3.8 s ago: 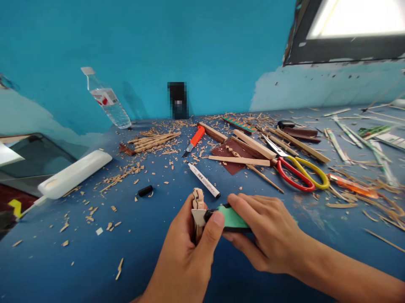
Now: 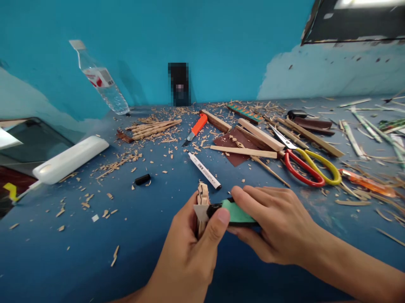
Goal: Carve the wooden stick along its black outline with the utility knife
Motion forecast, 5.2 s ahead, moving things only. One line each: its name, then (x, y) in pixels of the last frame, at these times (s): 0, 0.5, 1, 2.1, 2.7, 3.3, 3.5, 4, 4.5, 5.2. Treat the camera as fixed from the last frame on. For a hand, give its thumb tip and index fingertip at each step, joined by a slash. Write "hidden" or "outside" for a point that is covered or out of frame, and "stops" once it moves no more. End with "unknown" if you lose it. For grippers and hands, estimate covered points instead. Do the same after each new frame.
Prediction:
wooden stick with black outline: (202, 224) (195, 220) (214, 238) (233, 246) (235, 239) (235, 208) (236, 205) (233, 221) (231, 228) (231, 233)
green and black utility knife: (239, 213) (230, 203) (264, 180) (273, 188) (276, 181) (296, 170) (295, 171) (296, 173) (290, 174) (285, 176)
left hand: (232, 205)/(217, 223) (221, 191)/(206, 217) (224, 212)/(233, 220) (238, 218)/(240, 217) (233, 209)/(227, 231) (217, 191)/(221, 179) (238, 211)/(242, 202) (230, 206)/(244, 218) (225, 205)/(241, 227) (229, 212)/(243, 231)
right hand: (229, 224)/(229, 200) (220, 211)/(224, 190) (238, 203)/(239, 198) (247, 201)/(240, 196) (251, 193)/(247, 188) (266, 174)/(268, 170) (266, 179)/(263, 175) (271, 181)/(261, 181) (269, 184)/(258, 179) (266, 185)/(256, 182)

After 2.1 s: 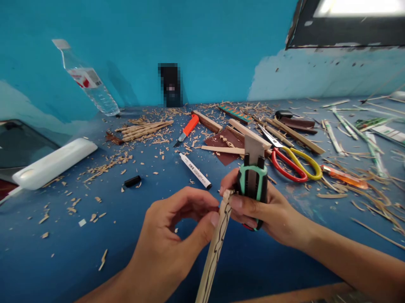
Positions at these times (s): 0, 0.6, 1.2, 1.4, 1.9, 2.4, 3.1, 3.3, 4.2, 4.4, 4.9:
wooden stick with black outline: (216, 242) (218, 235) (219, 206) (221, 203) (217, 219) (215, 225) (215, 230) (215, 230) (212, 220) (212, 222) (209, 217)
green and black utility knife: (253, 185) (257, 178) (274, 167) (272, 169) (273, 170) (268, 172) (264, 174) (263, 173) (268, 176) (270, 176) (260, 181)
left hand: (222, 215)/(223, 214) (217, 206)/(213, 229) (203, 190)/(209, 178) (223, 208)/(228, 200) (215, 204)/(229, 215) (211, 204)/(226, 224) (215, 210)/(229, 227) (214, 207)/(229, 224) (212, 201)/(222, 224) (214, 201)/(224, 226) (207, 196)/(219, 216)
right hand: (229, 198)/(225, 194) (234, 190)/(231, 186) (247, 172)/(251, 168) (246, 177)/(246, 173) (250, 178)/(243, 179) (248, 181)/(241, 177) (246, 183)/(239, 180) (245, 184)/(238, 182) (237, 191)/(235, 191) (238, 193)/(238, 191) (233, 194)/(237, 202)

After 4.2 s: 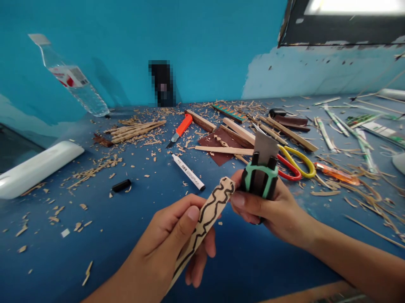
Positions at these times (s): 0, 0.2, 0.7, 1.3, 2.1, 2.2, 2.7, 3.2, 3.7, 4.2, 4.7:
wooden stick with black outline: (202, 227) (203, 229) (200, 224) (185, 218) (186, 217) (185, 216) (188, 219) (188, 218) (186, 220) (186, 217) (186, 231)
green and black utility knife: (260, 178) (262, 178) (253, 183) (233, 212) (228, 214) (227, 214) (228, 219) (228, 220) (227, 222) (225, 215) (216, 187)
left hand: (203, 207)/(214, 231) (205, 206)/(216, 232) (197, 202)/(211, 222) (209, 232)/(200, 202) (211, 219)/(201, 225) (210, 220)/(200, 224) (212, 227)/(199, 225) (215, 228)/(201, 228) (226, 231)/(206, 231) (209, 215)/(206, 226) (206, 181)/(201, 197)
right hand: (228, 195)/(227, 194) (229, 198)/(230, 195) (225, 197)/(230, 205) (229, 216)/(229, 211) (233, 219)/(225, 214) (232, 220)/(223, 214) (229, 221)/(222, 216) (230, 223)/(222, 218) (228, 224)/(222, 220) (227, 218)/(219, 211) (225, 192)/(220, 183)

